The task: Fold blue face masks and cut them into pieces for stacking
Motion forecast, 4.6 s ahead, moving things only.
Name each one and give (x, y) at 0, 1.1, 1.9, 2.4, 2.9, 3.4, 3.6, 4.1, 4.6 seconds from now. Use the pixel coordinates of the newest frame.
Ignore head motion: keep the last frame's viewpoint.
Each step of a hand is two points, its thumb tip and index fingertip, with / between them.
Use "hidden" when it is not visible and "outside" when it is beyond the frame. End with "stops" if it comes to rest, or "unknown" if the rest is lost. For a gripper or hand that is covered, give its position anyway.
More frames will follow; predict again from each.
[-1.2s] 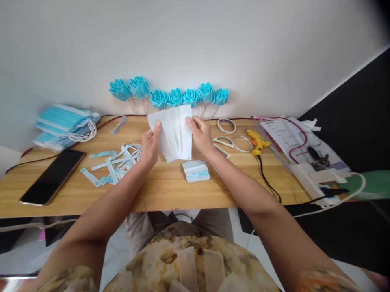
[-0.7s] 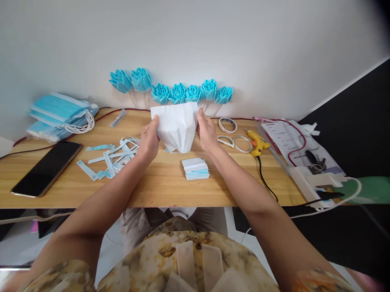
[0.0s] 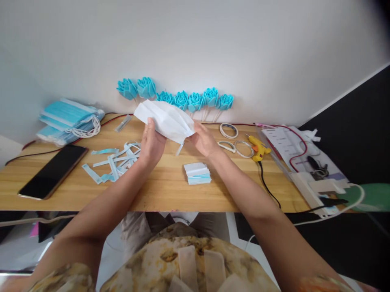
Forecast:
pale blue and white face mask: (167, 121) (171, 131) (179, 127) (181, 125) (178, 124) (181, 121) (181, 120) (183, 117) (184, 117)
left hand: (151, 115)/(160, 106) (158, 116)/(160, 119) (160, 118)/(160, 120) (161, 116)/(165, 118) (161, 120)/(157, 113) (166, 123)/(157, 109) (163, 121)/(154, 107) (160, 120)/(151, 106) (161, 119)/(150, 105)
right hand: (194, 119)/(184, 121) (198, 114)/(192, 116) (201, 114)/(202, 128) (204, 113)/(205, 127) (202, 117)/(207, 130) (205, 115)/(209, 130) stops

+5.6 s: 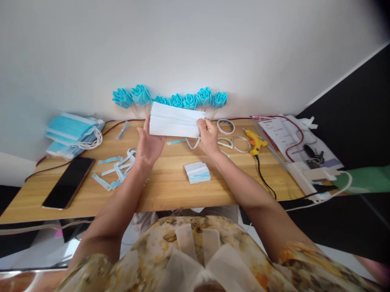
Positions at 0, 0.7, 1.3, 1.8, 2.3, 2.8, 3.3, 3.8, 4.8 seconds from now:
pale blue and white face mask: (176, 121) (154, 128) (147, 126) (146, 125) (91, 108) (87, 115) (140, 123) (141, 126) (148, 130)
white-handled scissors: (224, 144) (224, 144) (224, 144) (214, 146) (225, 136) (210, 143) (186, 152) (176, 148) (179, 148)
left hand: (143, 124)/(158, 118) (156, 124)/(164, 121) (139, 123)/(152, 112) (129, 119)/(150, 117) (92, 108)/(103, 105) (106, 115)/(104, 107) (150, 123)/(145, 115) (160, 127)/(151, 120) (168, 130)/(161, 126)
right hand: (199, 119)/(202, 131) (178, 138)/(175, 138) (195, 125)/(190, 122) (217, 150)/(213, 142) (222, 136)/(217, 128) (211, 139)/(198, 135) (184, 155)/(178, 149) (174, 151)/(171, 145) (177, 149)/(173, 144)

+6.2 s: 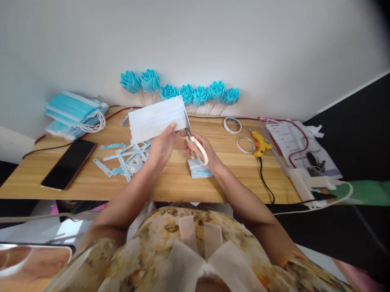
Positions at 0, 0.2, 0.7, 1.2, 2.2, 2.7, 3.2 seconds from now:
left hand: (179, 122)/(172, 119) (178, 121)/(172, 117) (177, 122)/(170, 119) (170, 119)/(165, 117) unknown
right hand: (187, 142)/(181, 137) (187, 142)/(181, 138) (187, 142)/(182, 139) (186, 143)/(182, 139) (191, 139)/(191, 143) stops

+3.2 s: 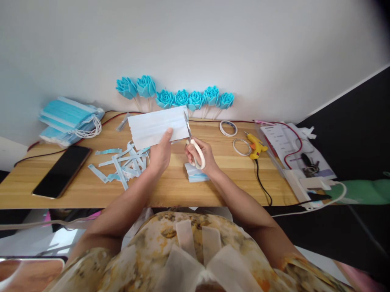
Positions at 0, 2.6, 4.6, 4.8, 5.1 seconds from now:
pale blue and white face mask: (158, 127) (164, 130) outside (95, 57) (143, 109)
white-handled scissors: (193, 142) (194, 142) (213, 131) (204, 134) (193, 148)
left hand: (171, 128)/(164, 116) (175, 127)/(176, 119) (72, 51)/outside unknown
right hand: (186, 144)/(188, 149) (185, 143)/(189, 148) (213, 134)/(199, 127) (201, 141)/(190, 133) (187, 152)/(181, 149)

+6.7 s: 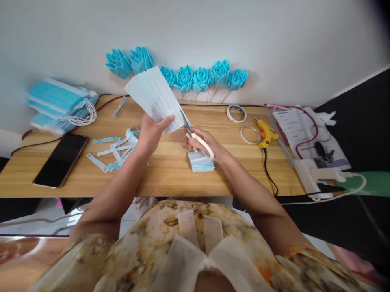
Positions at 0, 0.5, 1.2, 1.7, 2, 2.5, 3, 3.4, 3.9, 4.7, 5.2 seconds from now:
pale blue and white face mask: (156, 99) (156, 99) (156, 99) (156, 100) (156, 100) (156, 101) (155, 101) (155, 101) (160, 102) (169, 107) (168, 107)
left hand: (175, 115)/(166, 103) (175, 116)/(166, 102) (175, 115)/(167, 105) (174, 115)/(167, 106) (175, 115)/(167, 105) (174, 115)/(168, 108) (174, 115)/(167, 109) (172, 112)/(167, 108) (177, 117)/(169, 110) (181, 121)/(173, 113) (180, 120)/(171, 113)
right hand: (185, 140)/(181, 135) (187, 139)/(182, 136) (188, 138)/(182, 135) (188, 139)/(182, 135) (187, 140)/(182, 136) (186, 140)/(181, 136) (185, 140)/(181, 136) (184, 141)/(180, 137) (185, 141)/(184, 140) stops

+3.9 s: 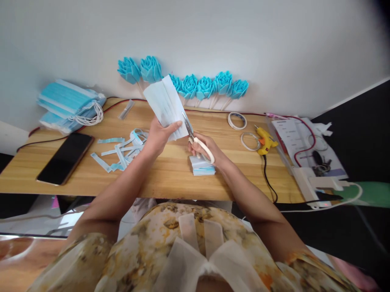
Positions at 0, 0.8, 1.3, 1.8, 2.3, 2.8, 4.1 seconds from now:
pale blue and white face mask: (166, 106) (174, 111) (173, 111) (174, 112) (174, 113) (173, 113) (172, 118)

